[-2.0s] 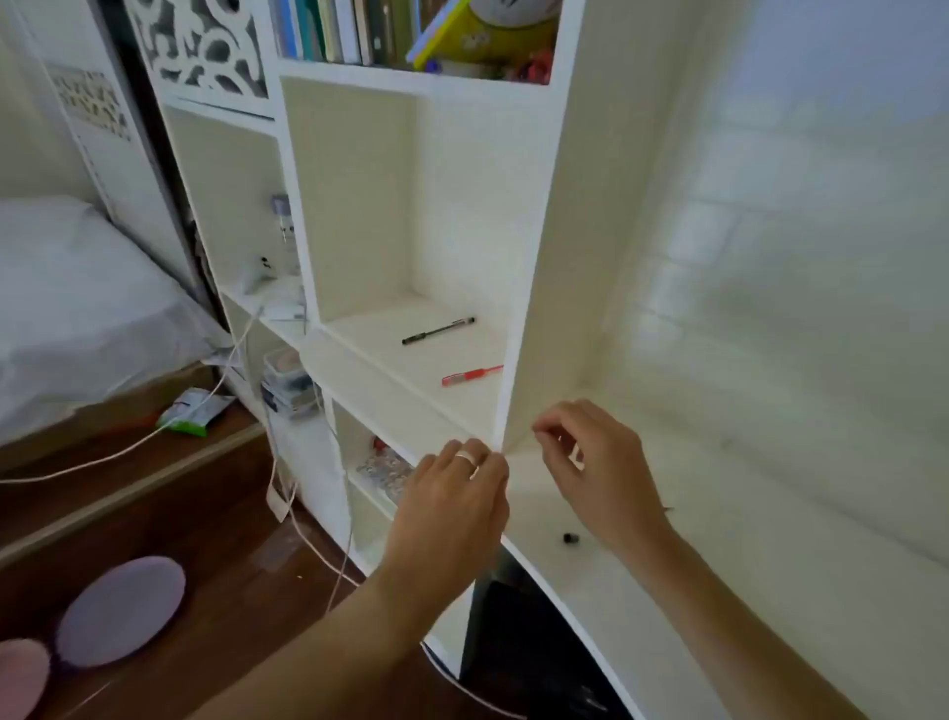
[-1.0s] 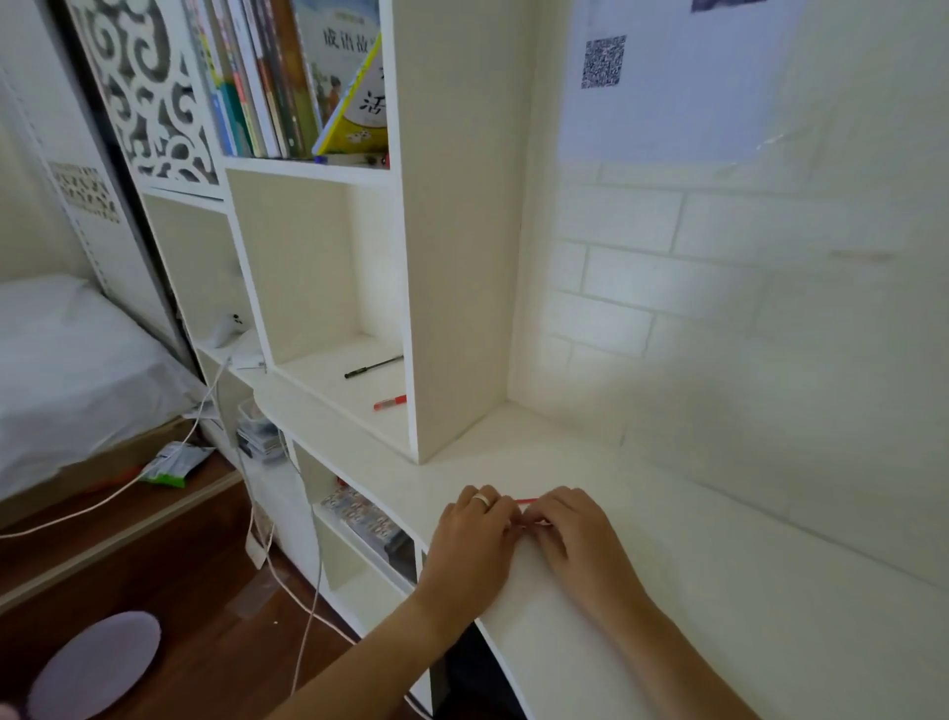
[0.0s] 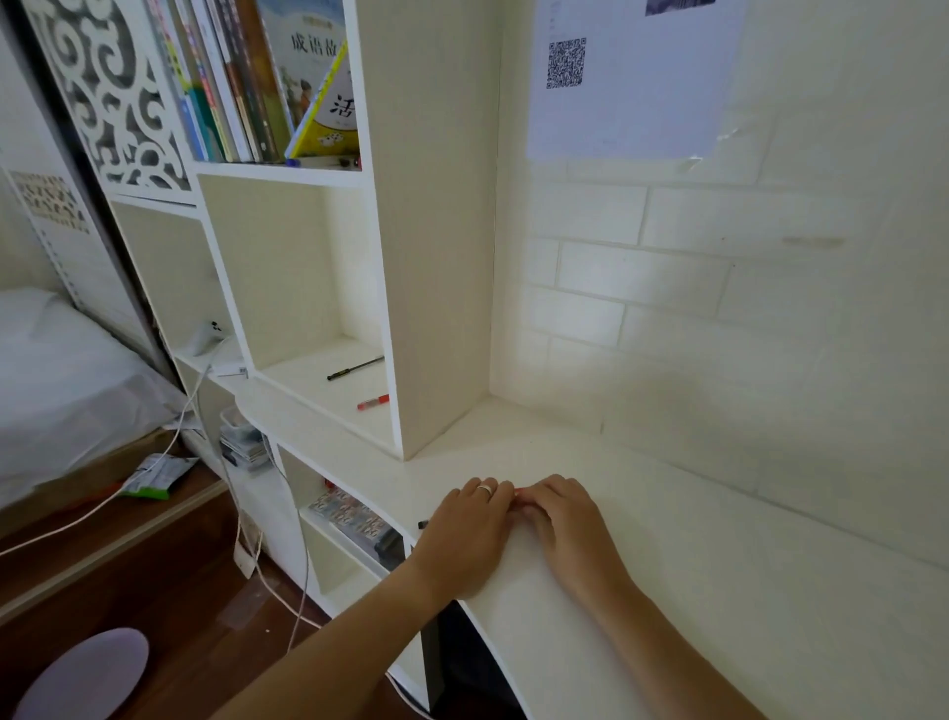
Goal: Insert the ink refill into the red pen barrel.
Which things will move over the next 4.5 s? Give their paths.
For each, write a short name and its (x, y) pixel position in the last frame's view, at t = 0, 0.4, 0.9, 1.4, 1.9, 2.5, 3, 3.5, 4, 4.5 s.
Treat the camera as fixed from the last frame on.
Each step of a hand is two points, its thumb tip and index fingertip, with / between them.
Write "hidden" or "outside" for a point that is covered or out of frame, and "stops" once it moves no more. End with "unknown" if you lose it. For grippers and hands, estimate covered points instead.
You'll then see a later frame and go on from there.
small black pen end plug: (423, 524) (419, 525) (410, 530) (424, 518) (432, 495) (436, 513) (455, 510) (475, 507) (494, 505) (494, 502)
clear pen cap: hidden hidden hidden (531, 458) (512, 453) stops
left hand: (508, 504)/(509, 503) (517, 504)/(512, 502) (512, 497)/(498, 508) (507, 494)/(513, 493) (507, 502)/(534, 489) (503, 499)/(515, 502) (491, 497)/(504, 497) (480, 495)/(489, 500) (481, 493)/(486, 512) (484, 494)/(487, 512)
right hand: (525, 501)/(510, 498) (528, 500)/(508, 497) (550, 490)/(535, 490) (536, 460)/(531, 458) (522, 453)/(519, 454) (527, 456)/(518, 460) (557, 499)/(546, 501) (540, 506)/(524, 497) (526, 499)/(516, 505) (530, 497)/(521, 512)

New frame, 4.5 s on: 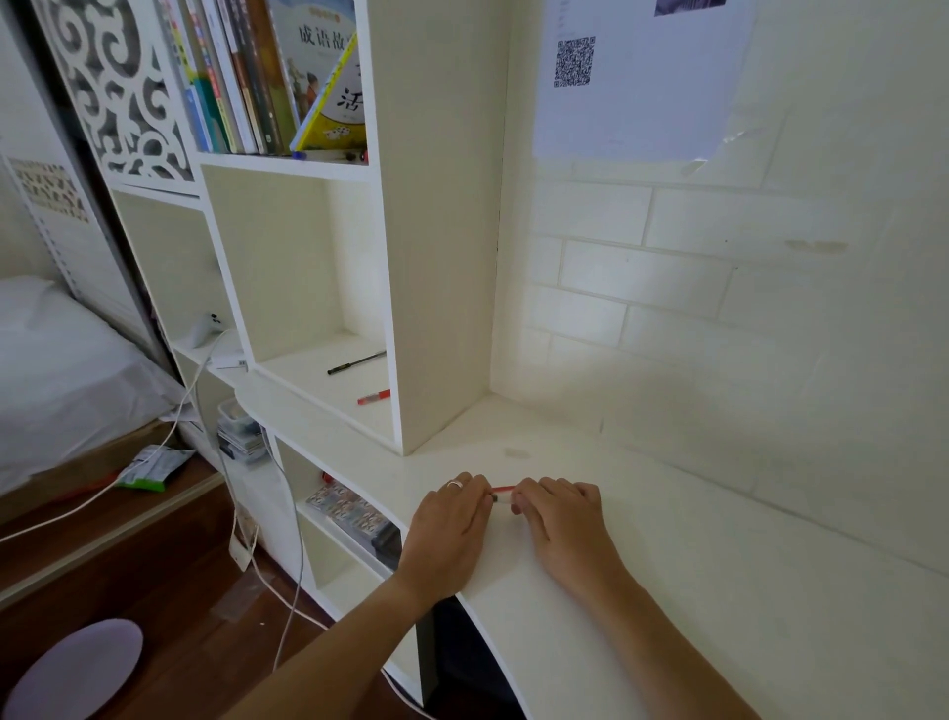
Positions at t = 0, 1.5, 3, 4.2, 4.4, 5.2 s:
right hand: (529, 495)/(520, 509) (507, 506)/(502, 491) (503, 503)/(490, 500) (501, 506)/(499, 513) (505, 508)/(507, 508) (502, 500)/(501, 499)

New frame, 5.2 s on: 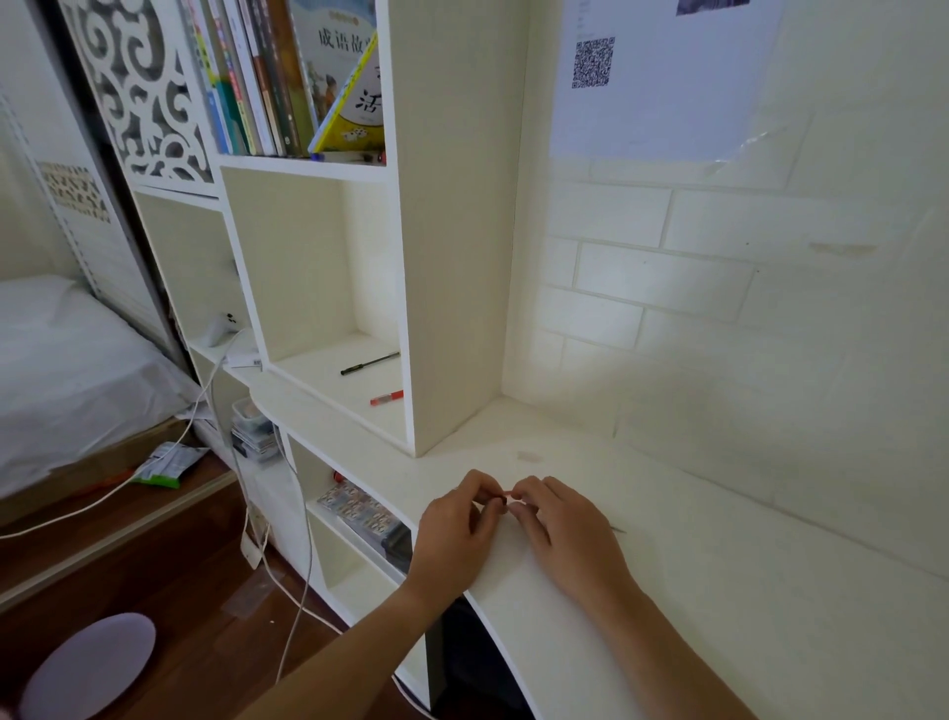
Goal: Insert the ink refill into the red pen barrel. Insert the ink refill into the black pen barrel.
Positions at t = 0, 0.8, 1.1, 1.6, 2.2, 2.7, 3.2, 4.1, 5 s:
transparent pen barrel: (517, 503) (565, 513) (564, 511) (563, 508) (565, 495) (561, 473) (550, 480) (572, 483) (567, 486)
black ink refill: hidden hidden hidden hidden hidden (542, 485) (534, 486) (520, 479) (515, 471)
small black pen end plug: (503, 502) (478, 447) stops
left hand: (497, 500)/(502, 499) (468, 452)/(482, 446) (468, 449)/(481, 447) (494, 480)/(503, 471) (511, 504)/(518, 500) (512, 501)/(516, 498) (509, 496)/(516, 501) (460, 478)/(475, 480) (451, 470)/(460, 470)
right hand: (514, 502)/(514, 502) (528, 502)/(520, 504) (524, 502)/(519, 507) (527, 498)/(522, 508) (531, 505)/(522, 499) (553, 498)/(525, 493) (547, 492)/(518, 468) (581, 488)/(575, 483) (576, 490)/(569, 485)

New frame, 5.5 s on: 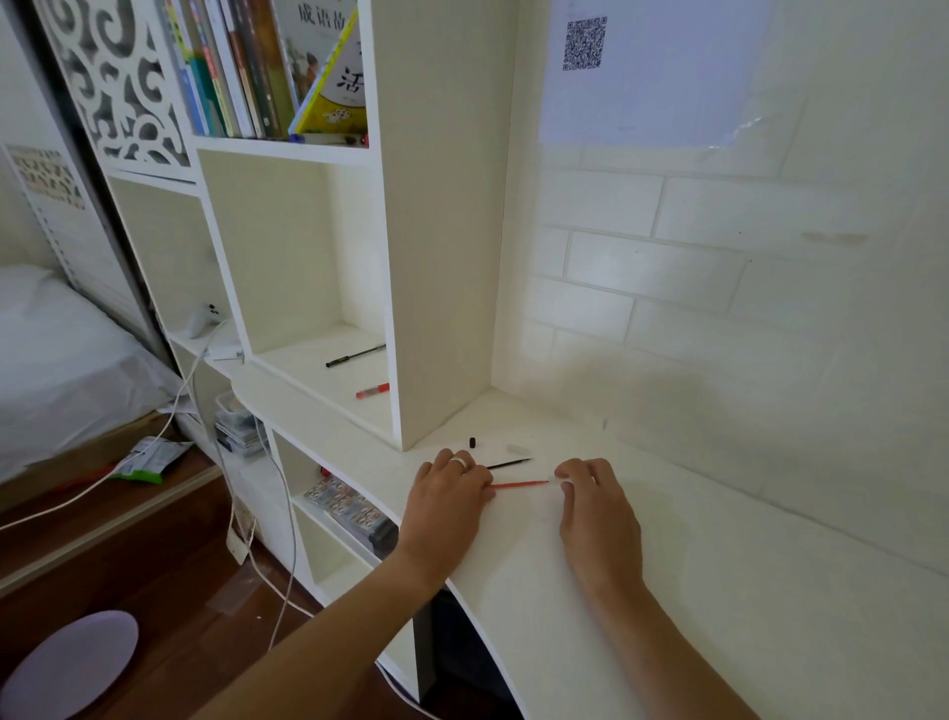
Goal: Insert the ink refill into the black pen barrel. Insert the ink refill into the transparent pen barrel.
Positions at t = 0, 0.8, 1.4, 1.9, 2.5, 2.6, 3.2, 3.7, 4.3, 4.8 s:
transparent pen barrel: (562, 480) (558, 476) (520, 489) (517, 484) (552, 487) (551, 489) (549, 494) (519, 494) (559, 494) (528, 484)
red ink refill: (517, 484) (518, 481) (507, 489) (542, 487) (586, 484) (588, 484) hidden hidden hidden hidden
small black pen end plug: (472, 442) (472, 442) (472, 442) (472, 442) (472, 442) (472, 442) (472, 442) (472, 442) (474, 440) (487, 460)
left hand: (487, 485)/(486, 484) (474, 479)/(481, 480) (493, 479)/(494, 484) (489, 482)/(497, 473) (495, 492)/(500, 494) (495, 490)/(498, 493) (494, 488)/(498, 495) (481, 484)/(489, 482) (463, 436)/(480, 423) (487, 463)/(500, 468)
right hand: (574, 485)/(563, 476) (568, 485)/(551, 475) (527, 488)/(516, 485) (532, 485)/(521, 481) (526, 491)/(516, 487) (524, 491)/(516, 489) (523, 490)/(513, 493) (524, 490)/(518, 495) (529, 487)/(522, 492) (533, 482)/(528, 485)

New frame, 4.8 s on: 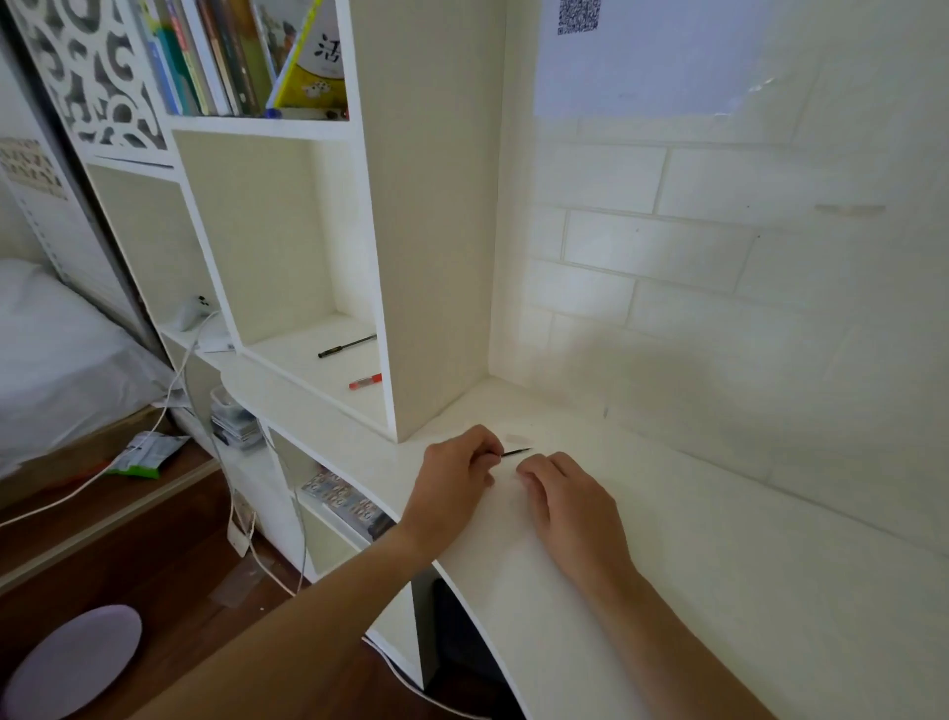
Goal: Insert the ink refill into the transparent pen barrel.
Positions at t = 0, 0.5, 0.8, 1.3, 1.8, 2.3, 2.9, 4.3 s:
small black pen end plug: (485, 451) (502, 476) hidden hidden hidden hidden hidden hidden
left hand: (484, 454)/(497, 459) (491, 471)/(501, 474) (500, 471)/(506, 471) (493, 476)/(503, 476) (495, 480)/(501, 478) (495, 481)/(502, 481) (485, 479)/(499, 478) (482, 479)/(498, 479)

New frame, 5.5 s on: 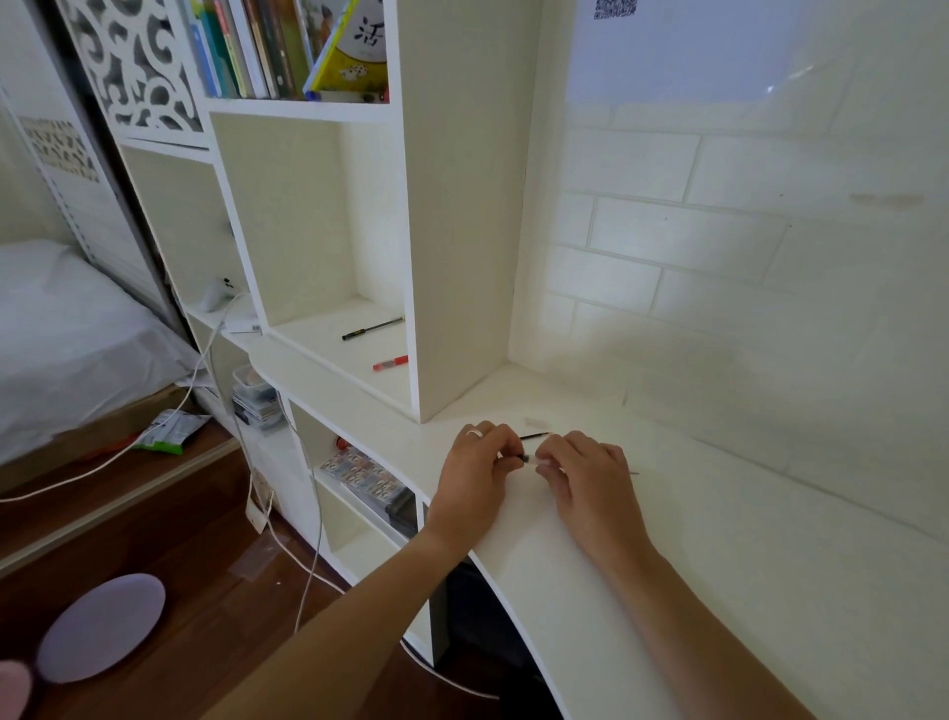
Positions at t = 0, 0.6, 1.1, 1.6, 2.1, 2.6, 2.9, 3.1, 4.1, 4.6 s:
transparent pen barrel: (543, 462) (539, 464) (538, 462) (537, 459) (532, 457) (515, 450) (506, 445) (503, 443) (517, 442) (520, 448)
red ink refill: hidden hidden hidden hidden (532, 457) (518, 450) (509, 445) (505, 443) (517, 442) (520, 448)
clear pen cap: (535, 422) (535, 422) (535, 422) (535, 422) (535, 422) (535, 422) (535, 422) (537, 422) (547, 437) (542, 445)
left hand: (510, 457)/(518, 458) (506, 460)/(513, 464) (504, 458)/(513, 462) (523, 457)/(530, 445) (490, 460)/(508, 454) (492, 446)/(497, 456) (483, 455)/(486, 459) (482, 455)/(486, 456) (483, 447)/(493, 449) (473, 452)/(502, 452)
right hand: (546, 464)/(544, 465) (557, 463)/(545, 474) (545, 465)/(550, 469) (549, 457)/(542, 460) (561, 466)/(552, 460) (582, 461)/(573, 456) (560, 420)/(552, 423) (544, 417)/(540, 412) (551, 436)/(541, 437) (551, 441)/(539, 440)

